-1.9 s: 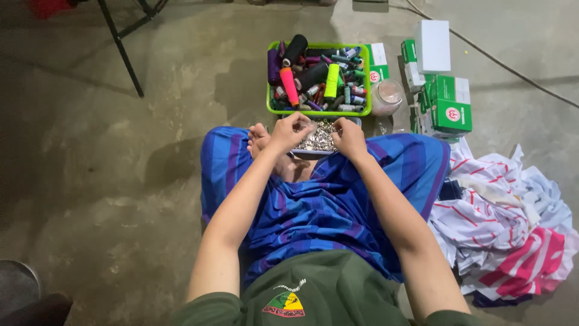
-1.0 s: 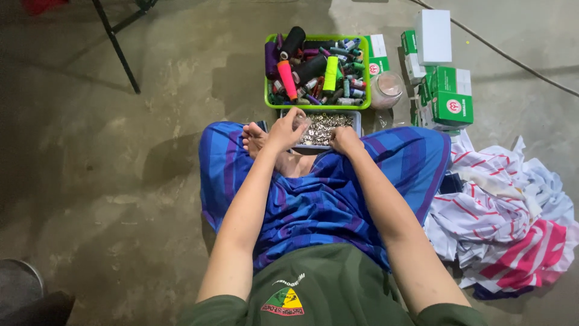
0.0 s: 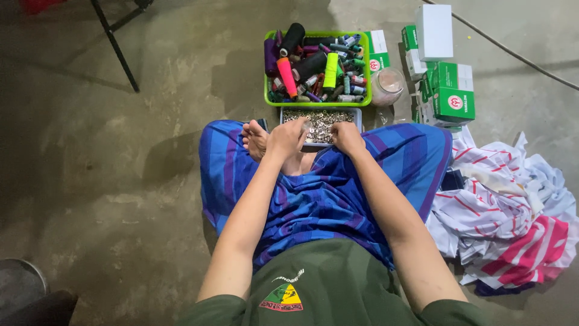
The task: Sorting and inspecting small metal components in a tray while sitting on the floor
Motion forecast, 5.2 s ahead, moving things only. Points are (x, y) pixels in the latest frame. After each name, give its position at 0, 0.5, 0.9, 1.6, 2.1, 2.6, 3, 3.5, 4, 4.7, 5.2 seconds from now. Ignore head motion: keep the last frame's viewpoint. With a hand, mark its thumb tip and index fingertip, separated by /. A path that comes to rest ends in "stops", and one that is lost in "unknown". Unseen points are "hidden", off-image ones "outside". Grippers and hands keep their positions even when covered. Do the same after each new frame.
small clear plastic bag: (305, 128) (311, 134) (316, 142) (312, 148) (312, 149) (307, 138) (307, 137) (309, 131) (306, 132) (309, 132) (311, 133)
left hand: (307, 134)/(308, 119) (315, 139)/(315, 123) (322, 144)/(322, 132) (320, 152)/(319, 136) (321, 153)/(323, 143) (306, 140)/(314, 131) (313, 136)/(316, 128) (311, 128)/(317, 122) (311, 132)/(311, 126) (317, 134)/(315, 125) (317, 136)/(315, 123)
right hand: (333, 135)/(331, 133) (332, 135)/(330, 130) (326, 139)/(328, 134) (317, 142)/(320, 141) (316, 142)/(317, 142) (335, 130)/(342, 125) (333, 139)/(339, 136) (335, 139)/(335, 138) (336, 135)/(336, 131) (332, 132)/(331, 127) (334, 127)/(334, 124)

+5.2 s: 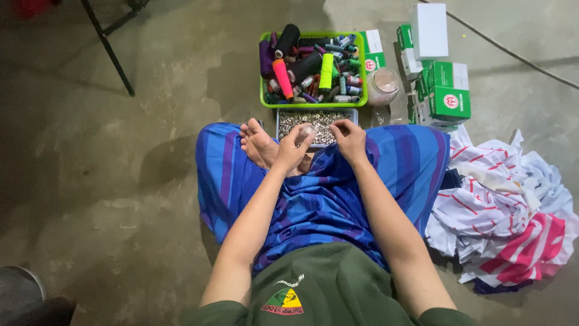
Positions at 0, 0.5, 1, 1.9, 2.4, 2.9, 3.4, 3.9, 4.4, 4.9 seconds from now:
small clear plastic bag: (308, 133) (311, 142) (302, 121) (309, 132) (308, 133) (306, 134) (306, 138) (310, 143) (307, 139) (306, 138)
left hand: (314, 136)/(311, 123) (319, 144)/(319, 132) (306, 120)/(307, 113) (313, 138)/(310, 125) (312, 137)/(309, 125) (311, 137)/(308, 125) (313, 140)/(310, 132) (313, 146)/(313, 135) (314, 143)/(311, 133) (314, 141)/(308, 130)
right hand: (331, 127)/(331, 124) (316, 134)/(319, 133) (328, 129)/(329, 126) (331, 139)/(334, 139) (334, 135)/(331, 131) (334, 134)/(330, 131) (329, 128)/(329, 126) (312, 140)/(313, 136) (327, 126)/(332, 121) (329, 137)/(334, 137)

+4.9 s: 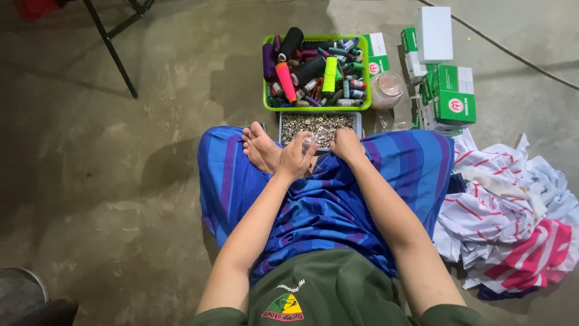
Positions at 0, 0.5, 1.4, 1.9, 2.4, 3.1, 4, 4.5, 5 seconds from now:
small clear plastic bag: (309, 142) (310, 143) (310, 144) (313, 148) (313, 152) (321, 210) (322, 187) (316, 173) (311, 181)
left hand: (318, 145)/(311, 134) (318, 145)/(312, 133) (319, 146)/(312, 135) (320, 154)/(317, 137) (318, 159)/(320, 143) (183, 120)/(185, 123) (134, 170)/(130, 168) (185, 115)/(181, 112) (203, 125)/(201, 123)
right hand: (333, 141)/(337, 140) (333, 143)/(333, 141) (337, 136)/(337, 130) (321, 145)/(320, 140) (310, 154)/(310, 148) (324, 206)/(327, 207) (326, 182)/(327, 182) (321, 170)/(322, 167) (318, 177)/(321, 176)

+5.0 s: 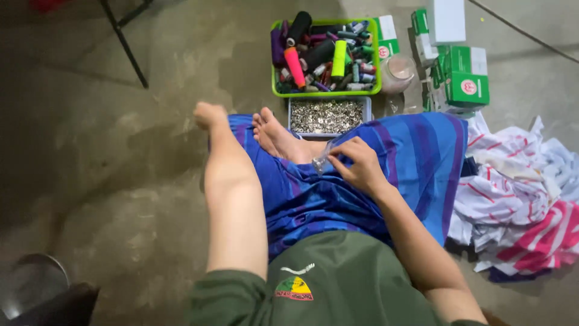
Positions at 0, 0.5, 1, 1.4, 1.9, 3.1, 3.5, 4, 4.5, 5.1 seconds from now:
small clear plastic bag: (321, 161) (317, 160) (301, 156) (311, 106) (312, 108) (326, 136) (328, 142) (326, 141) (313, 128) (309, 122)
left hand: (212, 111)/(210, 109) (328, 171)/(337, 147) (311, 145)/(311, 130) (318, 101)/(320, 98) (322, 109)/(318, 103) (331, 138)/(329, 130) (333, 140)/(329, 131) (335, 142)/(331, 133) (316, 129)/(313, 121) (314, 122)/(310, 115)
right hand: (328, 157)/(331, 155) (331, 167)/(325, 157) (360, 166)/(358, 136) (344, 114)/(342, 110) (332, 117)/(334, 112) (331, 129)/(330, 127) (330, 131)/(332, 130) (326, 132)/(327, 125) (324, 129)/(327, 124) (331, 125)/(331, 122)

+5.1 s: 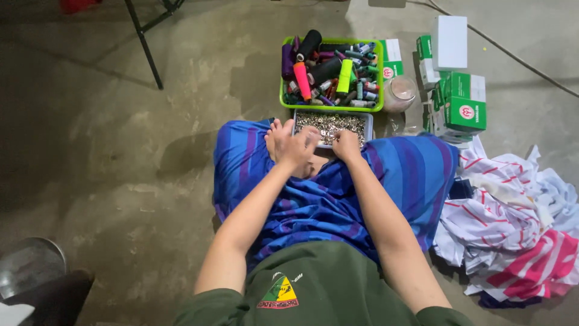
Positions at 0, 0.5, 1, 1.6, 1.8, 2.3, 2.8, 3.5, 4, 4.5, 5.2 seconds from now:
small clear plastic bag: (313, 138) (315, 141) (316, 141) (315, 130) (319, 139) (316, 144) (314, 139) (322, 152) (317, 143) (318, 140) (318, 145)
left hand: (318, 138)/(315, 131) (322, 142)/(318, 137) (322, 141)/(318, 135) (322, 130)/(318, 122) (325, 141)/(320, 130) (325, 144)/(322, 138) (320, 141)/(320, 132) (325, 154)/(326, 142) (322, 144)/(320, 137) stops
right hand: (334, 141)/(334, 138) (332, 150)/(334, 147) (330, 147)/(329, 148) (337, 145)/(336, 143) (337, 145)/(339, 143) (338, 143)/(338, 141) (338, 141)/(336, 139) (326, 149)/(326, 145) (340, 136)/(338, 129) (336, 145)/(336, 139) (339, 138)/(339, 134)

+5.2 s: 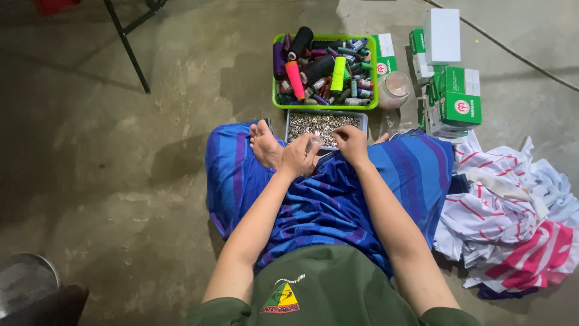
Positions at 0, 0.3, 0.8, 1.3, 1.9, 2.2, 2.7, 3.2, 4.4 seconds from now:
right hand: (335, 135)/(334, 132) (331, 135)/(330, 133) (320, 142)/(318, 140) (331, 135)/(331, 134) (326, 143)/(330, 143) (327, 142)/(332, 141) (333, 137)/(334, 135) (336, 130)/(335, 127) (338, 134)/(335, 130)

